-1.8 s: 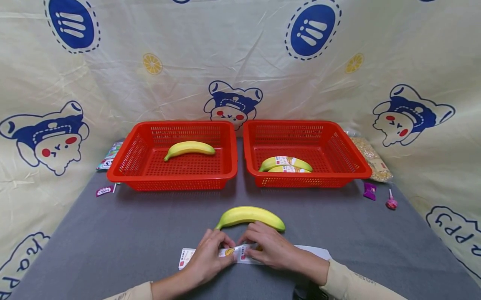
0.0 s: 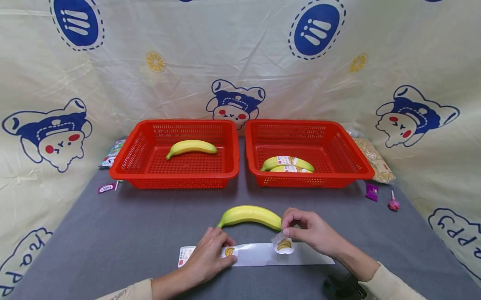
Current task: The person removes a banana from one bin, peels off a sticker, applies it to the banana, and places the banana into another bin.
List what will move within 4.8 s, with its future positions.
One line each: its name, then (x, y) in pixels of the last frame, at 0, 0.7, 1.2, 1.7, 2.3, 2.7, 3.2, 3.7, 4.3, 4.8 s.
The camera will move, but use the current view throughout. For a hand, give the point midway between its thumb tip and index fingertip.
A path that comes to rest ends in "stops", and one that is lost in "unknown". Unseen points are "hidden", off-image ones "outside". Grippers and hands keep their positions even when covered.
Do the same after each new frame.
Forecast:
banana label sticker: (283, 243) (260, 241) (253, 238) (244, 221) (247, 217) (251, 212) stops
left hand: (243, 251) (259, 236) (251, 234) (243, 222) (246, 212) (251, 208) (253, 208) (253, 208) (256, 208) (257, 211)
right hand: (289, 229) (263, 228) (257, 228) (262, 224) (266, 217) (268, 212) (269, 211) (269, 211) (266, 210) (263, 212)

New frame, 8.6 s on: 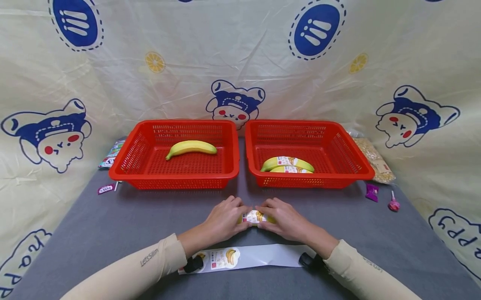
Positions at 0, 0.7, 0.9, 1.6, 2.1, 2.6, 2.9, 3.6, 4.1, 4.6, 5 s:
yellow banana: (253, 217) (252, 217) (252, 218) (253, 219) (253, 220) (259, 213) (280, 177) (299, 144) (288, 148) (285, 150) (282, 150)
banana label sticker: (253, 217) (251, 216) (252, 218) (252, 218) (252, 219) (259, 211) (278, 174) (297, 142) (287, 147) (285, 149) (283, 148)
left hand: (259, 216) (255, 216) (252, 216) (247, 220) (244, 221) (249, 212) (266, 180) (288, 149) (281, 153) (282, 155) (282, 158)
right hand: (264, 217) (260, 216) (262, 216) (284, 199) (322, 178) (325, 176) stops

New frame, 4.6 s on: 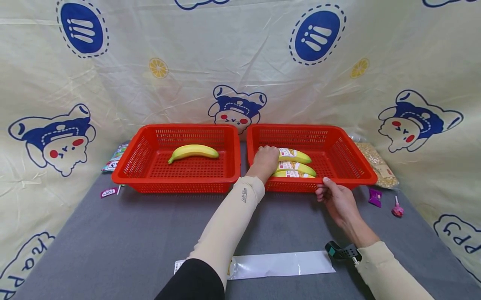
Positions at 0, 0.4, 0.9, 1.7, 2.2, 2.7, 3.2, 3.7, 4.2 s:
left hand: (283, 158) (284, 162) (286, 154) (228, 144) (192, 146) (193, 144) (195, 128) (192, 144) (196, 151)
right hand: (327, 180) (327, 180) (327, 179) (257, 190) (243, 173) stops

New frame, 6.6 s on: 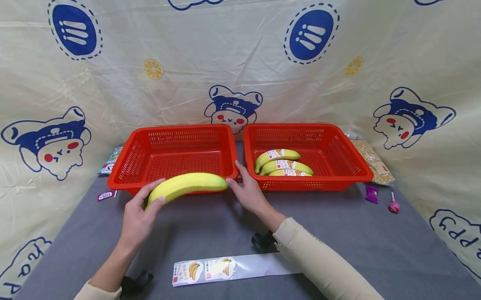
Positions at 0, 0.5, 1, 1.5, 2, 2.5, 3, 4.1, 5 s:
yellow banana: (186, 182) (205, 216) (236, 218) (244, 220) stops
banana label sticker: (220, 268) (220, 268) (220, 268) (220, 268) (220, 268) (220, 268) (220, 268) (220, 268) (217, 257)
left hand: (175, 186) (199, 215) (232, 217) (242, 219) (241, 219) (228, 218) (220, 257) (217, 260) (217, 255)
right hand: (239, 170) (240, 169) (239, 169) (240, 169) (240, 171) (249, 203) (240, 251) (225, 258) (222, 251)

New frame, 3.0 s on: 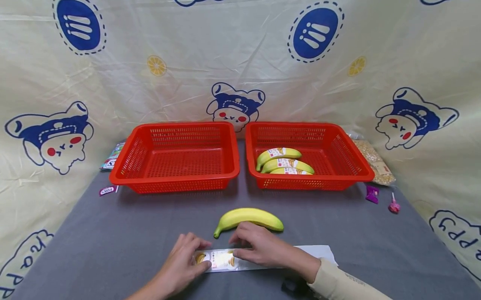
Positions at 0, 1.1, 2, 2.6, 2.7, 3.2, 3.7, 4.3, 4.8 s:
banana label sticker: (225, 260) (225, 260) (218, 253) (219, 254) (218, 254) (221, 257) (233, 263) (249, 248) (241, 246)
left hand: (221, 254) (217, 257) (218, 251) (218, 250) (218, 249) (218, 252) (221, 261) (226, 249) (244, 244)
right hand: (240, 248) (225, 255) (223, 248) (222, 247) (223, 247) (227, 249) (239, 258) (256, 239) (248, 238)

